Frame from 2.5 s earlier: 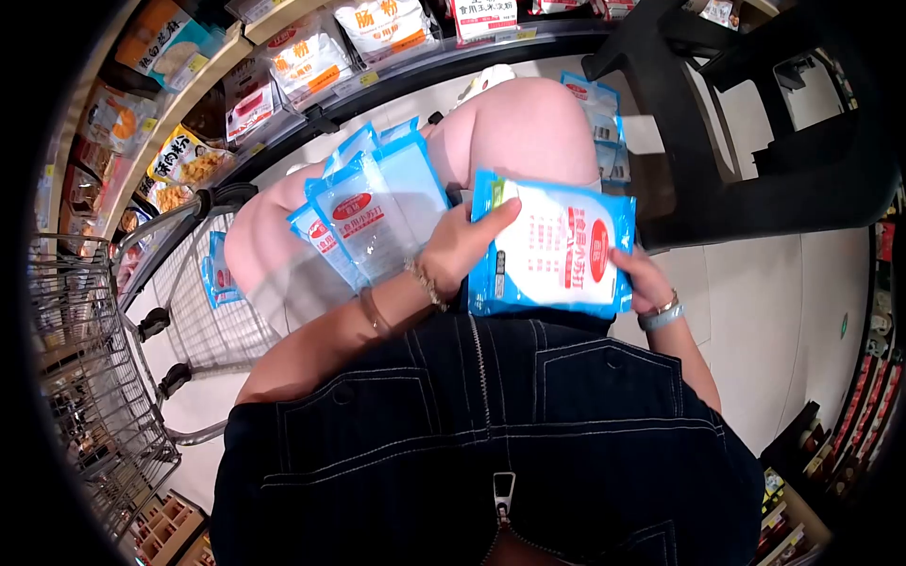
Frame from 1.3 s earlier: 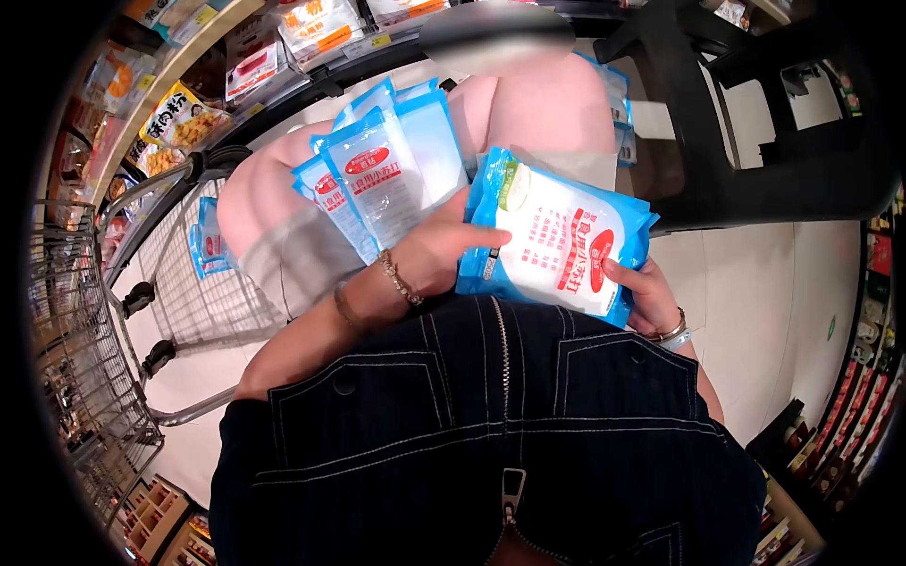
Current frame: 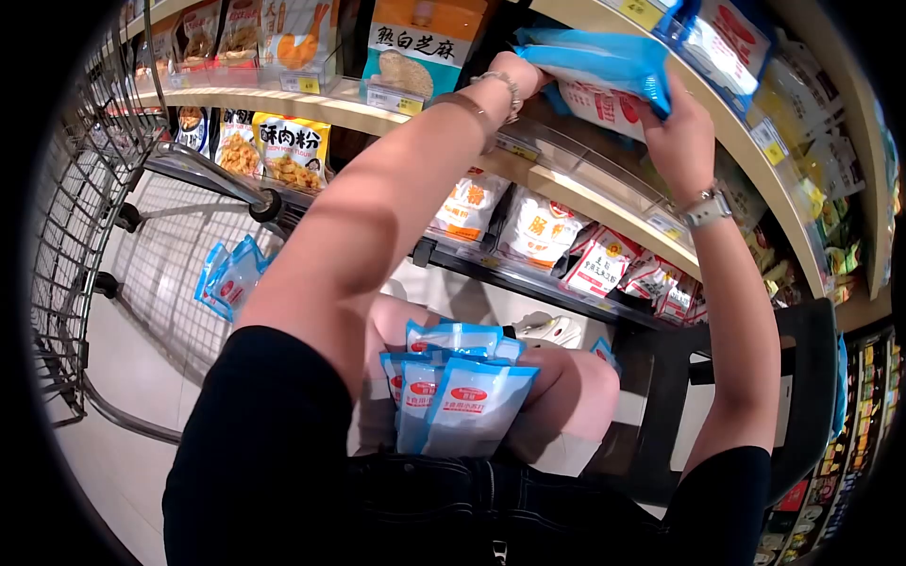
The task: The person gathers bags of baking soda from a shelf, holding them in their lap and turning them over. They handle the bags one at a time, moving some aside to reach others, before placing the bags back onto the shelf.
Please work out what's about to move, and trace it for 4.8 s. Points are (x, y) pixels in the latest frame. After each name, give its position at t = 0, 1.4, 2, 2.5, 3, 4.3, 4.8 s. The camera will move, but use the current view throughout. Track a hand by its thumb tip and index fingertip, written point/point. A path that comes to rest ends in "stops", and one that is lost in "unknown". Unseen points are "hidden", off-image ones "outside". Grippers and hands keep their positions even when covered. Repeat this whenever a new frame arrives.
first bunch of blue-and-white baking soda bags: (597, 82) (556, 69) (541, 70) hidden hidden hidden hidden
second bunch of blue-and-white baking soda bags: (464, 408) (464, 408) (464, 408) (464, 408) (458, 417) (589, 422) (583, 431)
left hand: (557, 74)/(540, 75) (531, 141)/(536, 129) (529, 141)/(542, 122) (402, 398)/(406, 390) (426, 454)/(406, 428) (586, 461)/(582, 421) (553, 466)/(548, 417)
right hand: (641, 107)/(645, 77) (527, 115)/(526, 110) (548, 103)/(538, 103) (545, 434)/(562, 395) (483, 447)/(499, 420) (607, 455)/(599, 432) (581, 474)/(598, 440)

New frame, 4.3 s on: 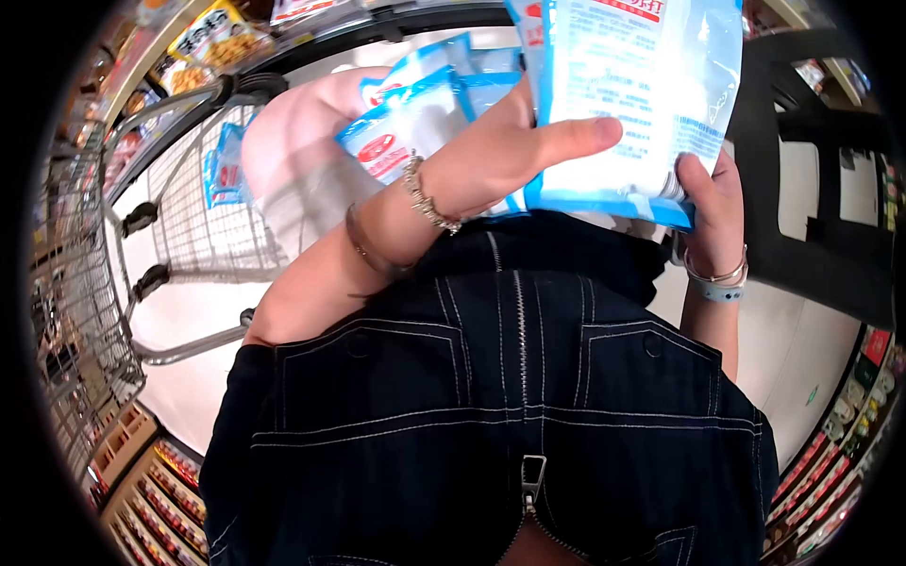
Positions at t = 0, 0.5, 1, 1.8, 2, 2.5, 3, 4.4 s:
second bunch of blue-and-white baking soda bags: (630, 99) (644, 147) (636, 161) (637, 141) (641, 140) (647, 140) (664, 185) (660, 200)
left hand: (627, 136)/(611, 89) (611, 201)/(587, 130) (611, 171)/(588, 143) (631, 156)/(628, 159) (624, 154)/(623, 159) (649, 169)/(645, 138) (680, 204)/(693, 156) (662, 216)/(680, 151)
right hand: (680, 154)/(660, 125) (659, 214)/(675, 165) (706, 128)/(698, 133) (683, 89)/(686, 91) (699, 108)/(730, 79) (651, 142)/(673, 89) unknown

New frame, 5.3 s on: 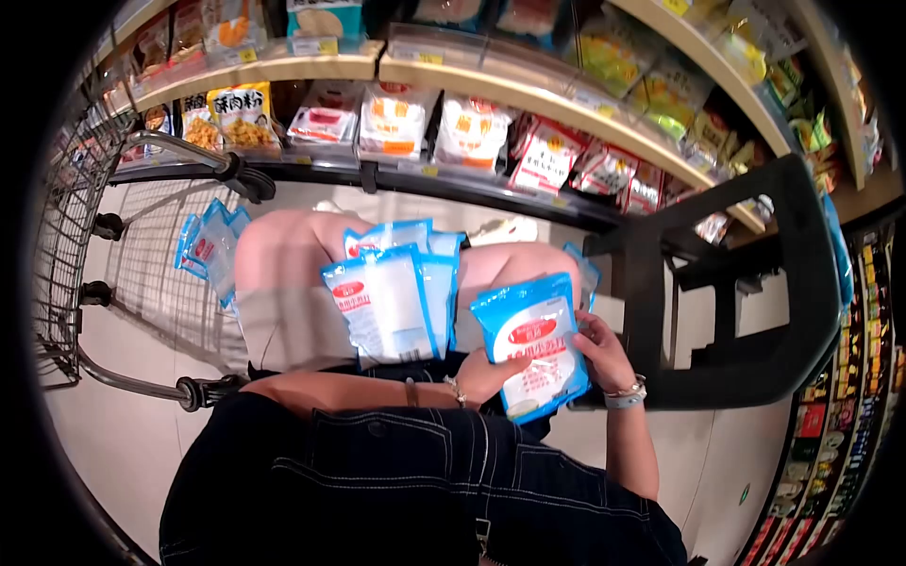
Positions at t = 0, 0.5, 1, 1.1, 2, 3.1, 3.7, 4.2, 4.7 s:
second bunch of blue-and-white baking soda bags: (532, 347) (519, 307) (560, 45) (557, 27) (533, 15) hidden hidden hidden hidden
third bunch of blue-and-white baking soda bags: (388, 304) (388, 304) (388, 304) (388, 304) (388, 304) (388, 304) (393, 308) (408, 301) (523, 316)
left hand: (528, 360)/(526, 353) (512, 307)/(505, 302) (547, 49)/(546, 44) (545, 19)/(544, 19) (527, 45)/(523, 46) unknown
right hand: (573, 338)/(574, 316) (548, 287)/(542, 266) (590, 30)/(579, 29) (591, 11)/(581, 8) (556, 25)/(558, 25) unknown

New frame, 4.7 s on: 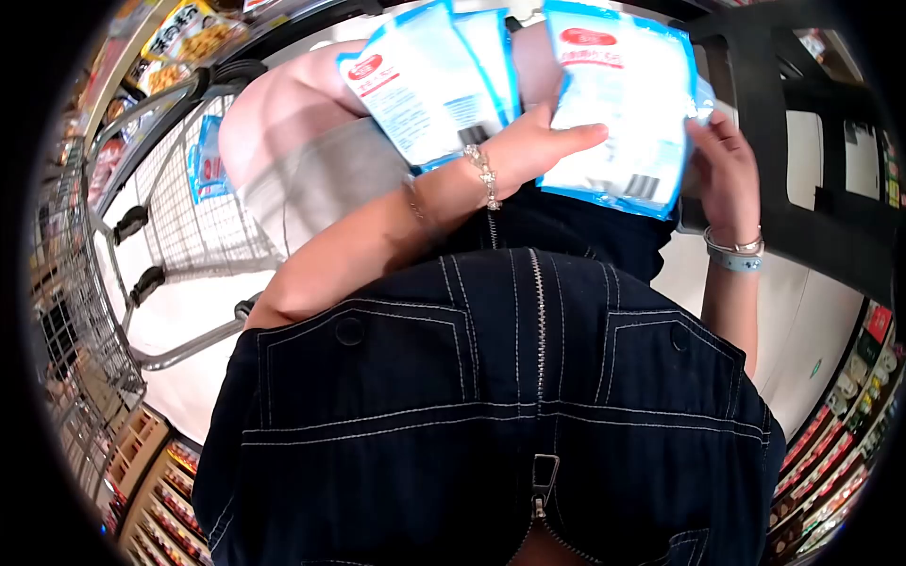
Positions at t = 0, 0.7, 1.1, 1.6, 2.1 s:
third bunch of blue-and-white baking soda bags: (620, 110) (630, 125) (625, 129) stops
left hand: (615, 134)/(594, 107) (626, 155)/(585, 109) (627, 179)/(585, 116) (621, 162)/(586, 113) (629, 162)/(610, 127)
right hand: (698, 118)/(687, 108) (703, 65)/(693, 70) (695, 64)/(697, 57) (612, 17)/(625, 27) (602, 23)/(619, 21)

